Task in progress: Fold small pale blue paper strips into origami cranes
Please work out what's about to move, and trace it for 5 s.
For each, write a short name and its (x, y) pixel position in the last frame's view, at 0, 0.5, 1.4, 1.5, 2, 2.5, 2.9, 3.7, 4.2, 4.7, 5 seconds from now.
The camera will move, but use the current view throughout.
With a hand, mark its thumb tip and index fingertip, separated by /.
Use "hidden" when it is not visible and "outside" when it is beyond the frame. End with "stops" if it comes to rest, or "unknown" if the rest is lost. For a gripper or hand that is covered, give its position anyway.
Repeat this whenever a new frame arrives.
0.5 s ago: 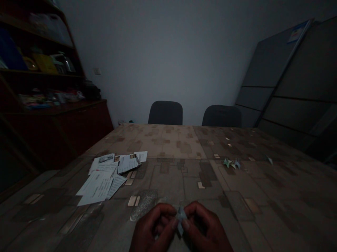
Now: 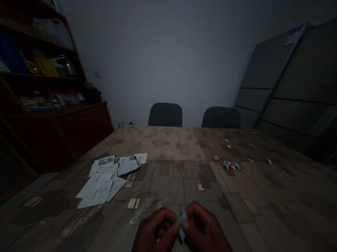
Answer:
pale blue folded paper: (182, 224) (182, 230) (178, 224) (178, 225) (177, 222) (178, 216) (178, 215) (175, 208) (178, 211) (177, 209) (177, 212)
right hand: (181, 221)/(185, 227) (178, 219)/(187, 228) (179, 224)/(186, 231) (178, 224)/(186, 231) (177, 220)/(184, 228) (174, 223)/(180, 229) (174, 225)/(184, 229) (176, 221)/(178, 220) (188, 215)/(185, 221) (187, 218)/(180, 222) (186, 211)/(185, 216)

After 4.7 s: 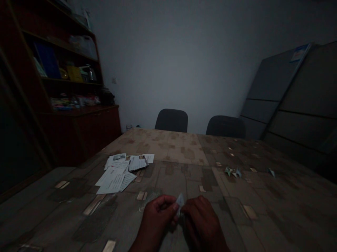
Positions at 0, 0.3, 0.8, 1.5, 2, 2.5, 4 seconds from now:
pale blue folded paper: (180, 204) (181, 206) (183, 209) (185, 211) (182, 215) (184, 215) (182, 212)
left hand: (182, 204)/(176, 206) (182, 203)/(175, 208) (181, 203)/(181, 208) (183, 207)/(183, 207) (182, 210)/(183, 211) (182, 209)/(183, 210) (181, 206)/(179, 209)
right hand: (189, 213)/(182, 216) (188, 206)/(187, 212) (186, 207)/(187, 210) (185, 207)/(187, 210) (184, 215)/(186, 216) (185, 211)/(186, 212) (189, 211)/(184, 214)

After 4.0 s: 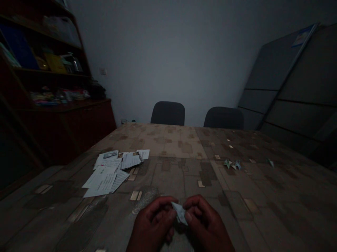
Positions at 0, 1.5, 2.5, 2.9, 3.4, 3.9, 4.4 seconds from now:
left hand: (178, 207)/(177, 208) (176, 206)/(177, 206) (179, 211)/(170, 216) (174, 207)/(173, 213) stops
right hand: (187, 212)/(182, 213) (182, 224)/(180, 216) (190, 217)/(189, 218) (195, 221)/(187, 226) (187, 222)/(186, 216) (189, 218)/(187, 217) (189, 217)/(187, 219)

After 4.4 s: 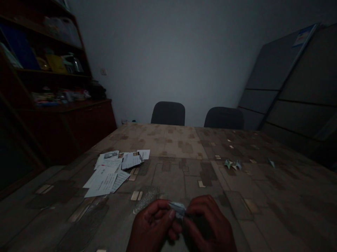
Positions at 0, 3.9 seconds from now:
pale blue folded paper: (178, 209) (184, 217)
left hand: (177, 209)/(174, 212) (180, 224)/(180, 229)

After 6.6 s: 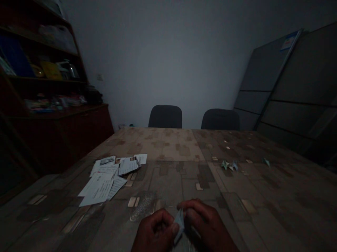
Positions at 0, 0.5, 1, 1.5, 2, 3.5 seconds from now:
pale blue folded paper: (179, 224) (182, 220) (181, 222) (179, 223) (177, 223) (175, 236)
right hand: (184, 214)/(180, 217) (183, 213)/(189, 223) (182, 216)/(190, 223) (193, 194)/(194, 209) (181, 225)/(184, 230) (179, 234)/(182, 237)

